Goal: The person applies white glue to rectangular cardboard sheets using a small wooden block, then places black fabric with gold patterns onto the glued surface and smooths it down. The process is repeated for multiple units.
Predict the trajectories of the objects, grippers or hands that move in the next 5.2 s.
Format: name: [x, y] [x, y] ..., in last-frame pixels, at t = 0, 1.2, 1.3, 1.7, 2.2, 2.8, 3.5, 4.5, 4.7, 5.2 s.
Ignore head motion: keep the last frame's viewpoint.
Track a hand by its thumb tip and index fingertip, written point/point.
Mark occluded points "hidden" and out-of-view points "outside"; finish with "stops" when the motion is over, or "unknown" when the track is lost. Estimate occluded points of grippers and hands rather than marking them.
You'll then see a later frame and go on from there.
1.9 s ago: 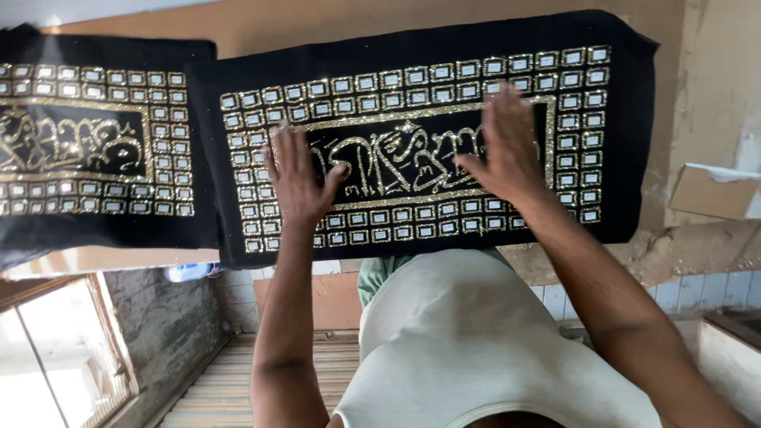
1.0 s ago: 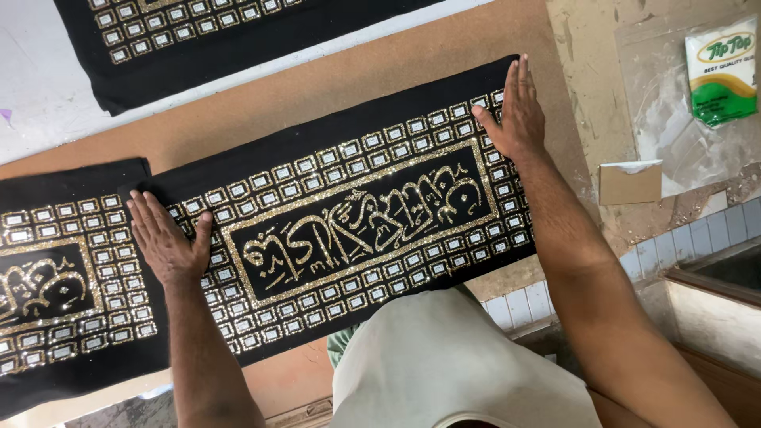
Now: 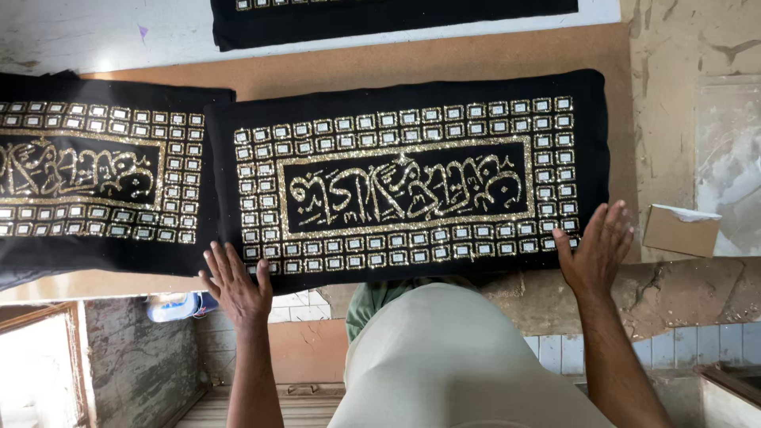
black fabric panel with gold calligraphy: [408, 187] [414, 201] [415, 199] [414, 199] [393, 145] outside outside outside stops
small wooden glue spreader block: [681, 231] [681, 231] [681, 231] [681, 231] hidden hidden hidden [701, 239] [715, 248] outside
left hand: [263, 260]/[226, 245] [238, 317]/[236, 305] [232, 319]/[232, 306] [219, 330]/[229, 306] [127, 247]/[133, 224] outside [232, 14]/[226, 20] [447, 199]/[442, 188] [484, 215]/[480, 202] [634, 177]/[635, 167]
right hand: [555, 231]/[604, 207] [607, 286]/[598, 267] [608, 288]/[599, 268] [631, 306]/[621, 273] [711, 220]/[690, 183] outside outside [672, 242]/[673, 259] [679, 249]/[675, 258] outside

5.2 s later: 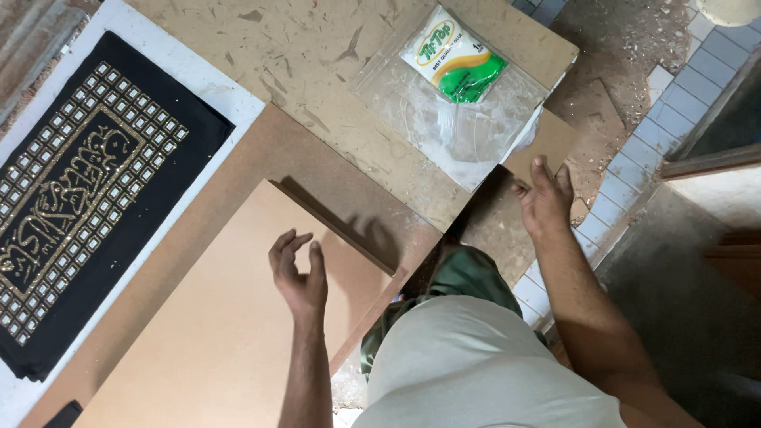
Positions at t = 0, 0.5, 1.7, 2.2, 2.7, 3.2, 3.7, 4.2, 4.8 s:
large rectangular brown cardboard sheet: [226, 351] [226, 351] [226, 351] [226, 351] [242, 331] [259, 316] [258, 322] [255, 352] [239, 374]
small wooden glue spreader block: [537, 145] [470, 58] [468, 84] [471, 130] [414, 246] [294, 350] [309, 355] outside outside
left hand: [315, 245]/[309, 238] [462, 36]/[454, 46] [481, 31]/[454, 43] [291, 200]/[298, 195] outside outside outside outside outside
right hand: [537, 161]/[544, 150] [481, 75]/[467, 61] [490, 96]/[474, 84] [492, 137]/[475, 131] [436, 249]/[426, 240] [330, 344]/[308, 339] [335, 350]/[331, 341] outside outside

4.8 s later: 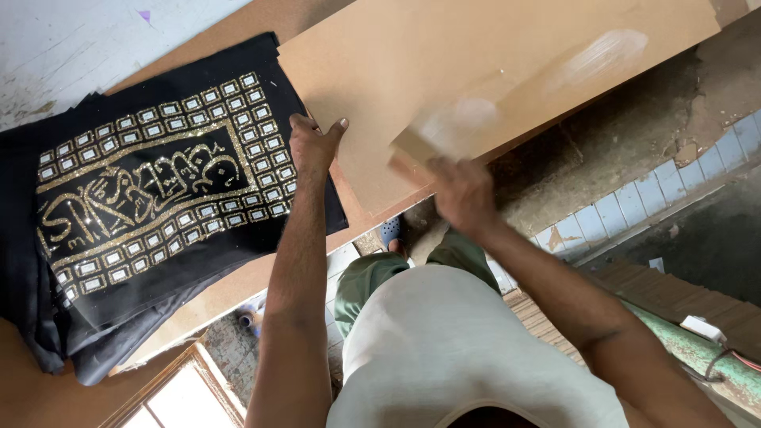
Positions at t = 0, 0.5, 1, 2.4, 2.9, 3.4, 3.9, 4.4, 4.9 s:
large rectangular brown cardboard sheet: [493, 59] [488, 61] [530, 50] [487, 22] [474, 42] [483, 54] [520, 42] [503, 61] [477, 34]
small wooden glue spreader block: [419, 152] [362, 234] [648, 142] [582, 98] [616, 93] [470, 180] [632, 175] outside outside
left hand: [346, 121]/[313, 124] [345, 118]/[308, 122] [354, 91]/[344, 95] [423, 131]/[409, 94] [426, 132]/[411, 95] [429, 133]/[413, 97] [512, 188]/[520, 149] [419, 227]/[360, 176] [404, 206]/[350, 172]
right hand: [442, 179]/[436, 164] [395, 238]/[388, 225] [648, 163]/[645, 152] [594, 127]/[598, 102] [606, 123]/[609, 114] [497, 199]/[492, 191] [645, 191]/[632, 179] outside outside

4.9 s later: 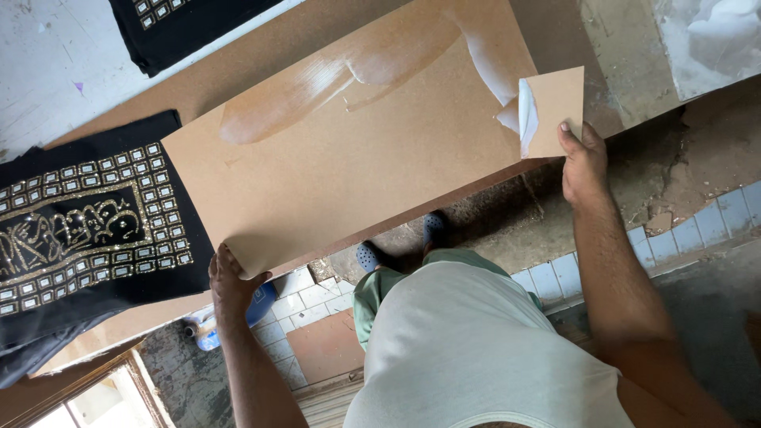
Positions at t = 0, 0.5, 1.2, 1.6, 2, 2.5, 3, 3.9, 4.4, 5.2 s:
large rectangular brown cardboard sheet: [363, 125] [358, 133] [364, 134] [358, 135] [349, 140] [343, 146] [340, 150] [326, 150] stops
small wooden glue spreader block: [552, 113] [535, 108] [432, 167] [478, 103] [303, 215] [464, 76] [373, 130] [386, 92] [250, 282] [235, 305]
left hand: [272, 277]/[221, 244] [270, 275]/[209, 245] [273, 274]/[209, 244] [276, 275]/[209, 248] [275, 275]/[208, 249] [275, 275]/[208, 250] [275, 275]/[206, 251] [273, 276]/[201, 256] [237, 284]/[208, 253] [210, 224]/[208, 226]
right hand: [564, 125]/[564, 112] [550, 137]/[549, 125] [449, 199]/[449, 199] [477, 138]/[482, 127] [324, 226]/[321, 220] [453, 103]/[449, 111] [386, 165]/[386, 149] [390, 124]/[390, 110] [280, 286]/[269, 277] [264, 295]/[255, 283]

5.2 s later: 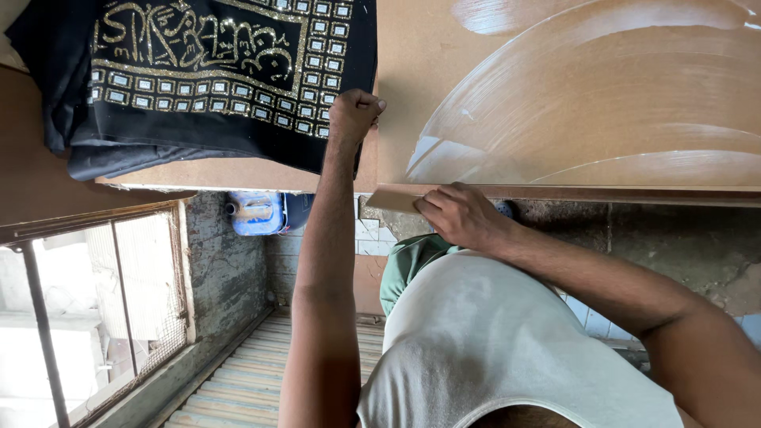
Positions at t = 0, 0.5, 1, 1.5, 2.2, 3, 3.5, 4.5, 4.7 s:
large rectangular brown cardboard sheet: [583, 77] [582, 85] [604, 91] [598, 100] [671, 30] outside outside [727, 65] [727, 85]
small wooden glue spreader block: [396, 200] [408, 152] [503, 128] [605, 156] outside outside outside [667, 221] [700, 199]
left hand: [384, 101]/[378, 103] [384, 102]/[377, 104] [384, 104]/[377, 105] [385, 105]/[378, 97] [531, 52]/[516, 75] [668, 221]/[666, 226] [614, 169]/[615, 143] [572, 155]/[592, 142] [575, 154]/[599, 140]
right hand: [432, 203]/[432, 186] [434, 186]/[430, 176] [514, 162]/[515, 153] [613, 185]/[612, 173] outside outside outside [685, 238]/[685, 231] [677, 237]/[687, 226]

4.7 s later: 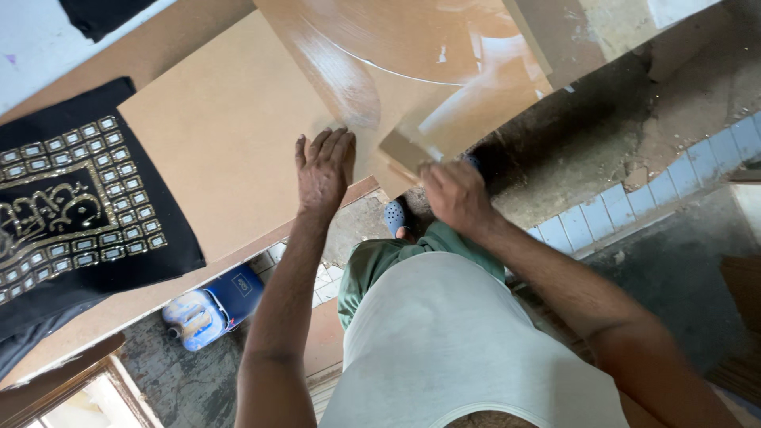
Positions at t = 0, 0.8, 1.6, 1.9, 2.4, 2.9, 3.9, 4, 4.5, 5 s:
large rectangular brown cardboard sheet: [398, 48] [430, 86] [331, 96] [322, 101] [327, 108] [324, 101] [318, 109] [321, 105] [342, 88] [346, 87]
small wooden glue spreader block: [405, 152] [640, 160] [513, 62] [513, 56] [490, 123] outside [646, 24] [646, 24] [646, 24] hidden
left hand: [339, 156]/[348, 135] [357, 145]/[324, 117] [248, 251]/[189, 225] [248, 250]/[185, 228] [249, 253]/[186, 230] [248, 251]/[184, 232] [253, 247]/[202, 234] [252, 248]/[194, 229] [240, 250]/[184, 231] [195, 252]/[173, 250]
right hand: [424, 185]/[424, 173] [654, 169]/[648, 151] [546, 55]/[535, 47] [547, 52]/[538, 47] [534, 112]/[526, 99] outside [645, 23]/[633, 22] [618, 35]/[604, 41] [535, 85]/[550, 71] [515, 126]/[539, 110]

